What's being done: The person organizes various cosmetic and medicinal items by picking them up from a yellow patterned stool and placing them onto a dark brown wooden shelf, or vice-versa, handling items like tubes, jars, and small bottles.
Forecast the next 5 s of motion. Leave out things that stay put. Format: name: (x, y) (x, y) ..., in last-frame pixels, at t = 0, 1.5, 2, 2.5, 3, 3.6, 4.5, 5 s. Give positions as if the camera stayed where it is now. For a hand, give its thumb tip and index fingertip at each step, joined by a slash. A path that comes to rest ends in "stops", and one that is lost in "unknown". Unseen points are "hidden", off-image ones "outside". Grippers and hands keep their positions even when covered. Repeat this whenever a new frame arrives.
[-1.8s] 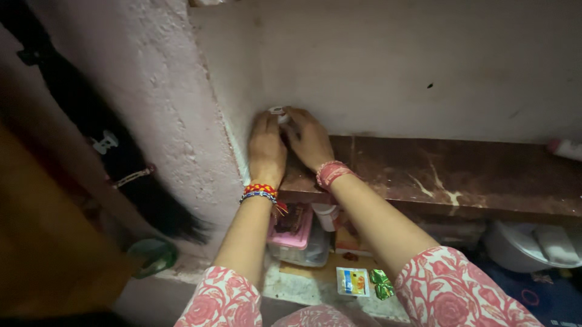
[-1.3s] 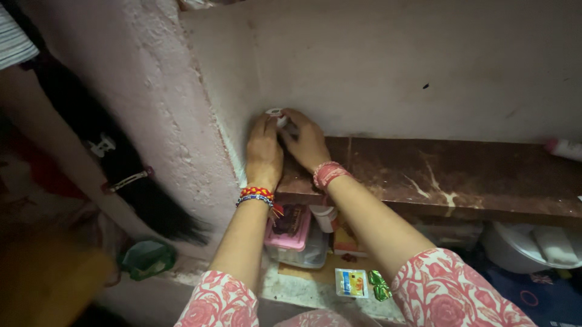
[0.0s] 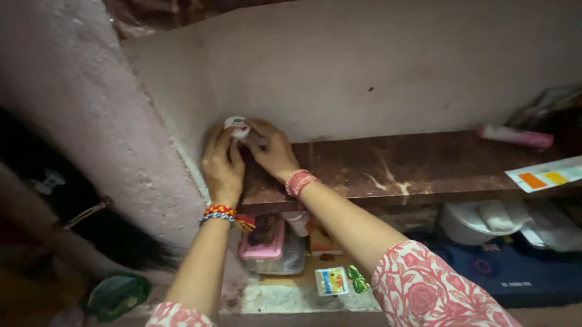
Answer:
small jar with white printed lid: (236, 126) (344, 162) (421, 177) (513, 200) outside outside outside outside
left hand: (233, 141)/(231, 128) (338, 173)/(336, 159) (409, 188)/(409, 174) (496, 209)/(496, 195) (581, 236)/(580, 221) outside outside outside
right hand: (245, 140)/(245, 120) (347, 175)/(353, 154) (422, 191)/(430, 168) (510, 216)/(523, 193) outside outside outside outside

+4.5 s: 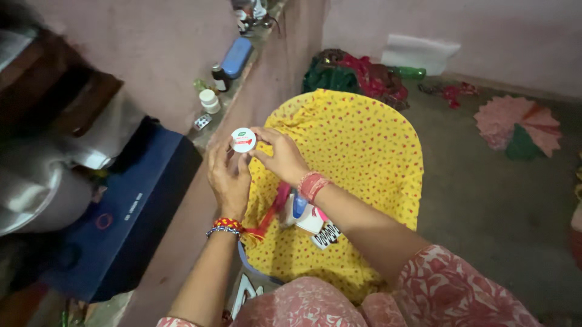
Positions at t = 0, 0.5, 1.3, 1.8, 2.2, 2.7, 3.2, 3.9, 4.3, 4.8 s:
small jar with white printed lid: (243, 142) (270, 170) (277, 202) (270, 206) (265, 215) (261, 215) (264, 219) (269, 216) stops
left hand: (245, 156)/(232, 137) (276, 177)/(261, 157) (282, 204)/(275, 189) (274, 208)/(270, 196) (267, 217)/(264, 207) (264, 219)/(261, 210) (261, 213)/(253, 202) (254, 198)/(249, 184) (224, 191)/(224, 179) (161, 201)/(148, 184)
right hand: (253, 154)/(252, 131) (284, 175)/(283, 158) (285, 201)/(283, 185) (278, 203)/(274, 192) (273, 214)/(271, 197) (276, 218)/(273, 201) (274, 215)/(268, 207) (260, 200)/(257, 195) (229, 195)/(224, 185) (164, 208)/(154, 194)

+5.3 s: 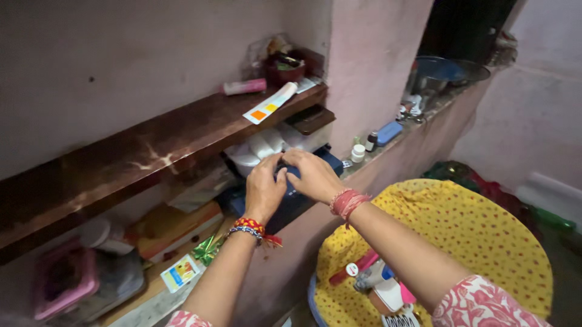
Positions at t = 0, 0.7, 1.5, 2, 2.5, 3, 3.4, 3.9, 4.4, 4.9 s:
left hand: (283, 169)/(280, 153) (219, 159)/(214, 141) (89, 174)/(78, 159) (2, 193)/outside outside outside outside outside outside outside
right hand: (288, 174)/(285, 158) (226, 162)/(221, 143) (99, 180)/(86, 162) (17, 199)/(6, 187) outside outside outside outside outside outside

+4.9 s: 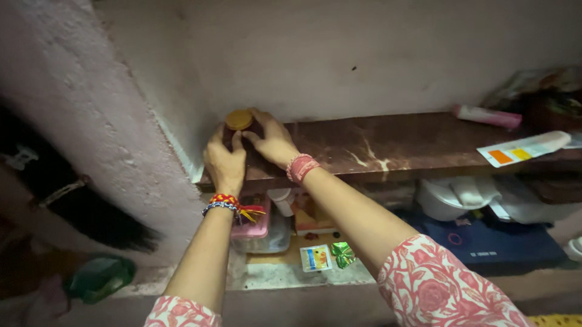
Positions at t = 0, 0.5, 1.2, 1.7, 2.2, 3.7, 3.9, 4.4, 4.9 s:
dark red jar with yellow lid: (240, 125) (278, 131) (423, 152) (532, 189) outside outside outside outside outside
left hand: (237, 132)/(227, 121) (274, 138)/(259, 124) (414, 159)/(404, 140) (517, 195)/(508, 172) (570, 252)/(573, 229) outside outside outside outside
right hand: (247, 134)/(253, 108) (283, 140)/(292, 112) (421, 161)/(438, 129) (514, 196)/(546, 166) (580, 255)/outside outside outside outside outside

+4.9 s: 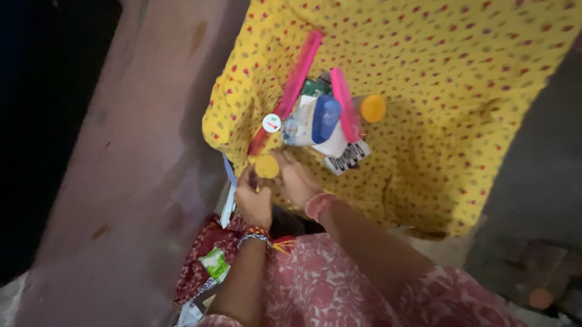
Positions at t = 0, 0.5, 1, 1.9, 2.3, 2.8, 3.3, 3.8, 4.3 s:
dark red jar with yellow lid: (266, 169) (277, 164) (276, 159) (269, 169) (269, 177) (269, 188) (268, 200) stops
left hand: (263, 182)/(253, 165) (278, 171)/(269, 159) (277, 163)/(270, 154) (255, 176)/(246, 161) (242, 189)/(229, 174) (232, 200)/(221, 188) (212, 197)/(192, 176) (129, 196)/(98, 171) outside
right hand: (273, 179)/(273, 151) (282, 172)/(283, 149) (284, 163)/(279, 147) (274, 177)/(274, 150) (257, 187)/(253, 155) (244, 199)/(235, 164) (231, 193)/(219, 155) (148, 197)/(134, 144) outside

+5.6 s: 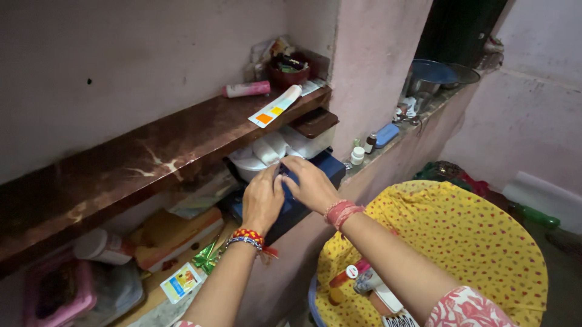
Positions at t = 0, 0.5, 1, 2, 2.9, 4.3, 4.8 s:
white tube with orange and yellow squares: (276, 107) (276, 107) (276, 107) (268, 111) (288, 119) (360, 192) (378, 206)
left hand: (278, 175)/(276, 162) (276, 151)/(274, 138) (272, 131)/(266, 114) (264, 126)/(254, 106) (271, 133)/(271, 115) (341, 199)/(344, 192) (355, 216)/(358, 205)
right hand: (284, 178)/(283, 159) (282, 153)/(276, 133) (282, 125)/(276, 107) (290, 114)/(275, 94) (311, 124)/(303, 105) (379, 201)/(379, 188) (398, 214)/(397, 205)

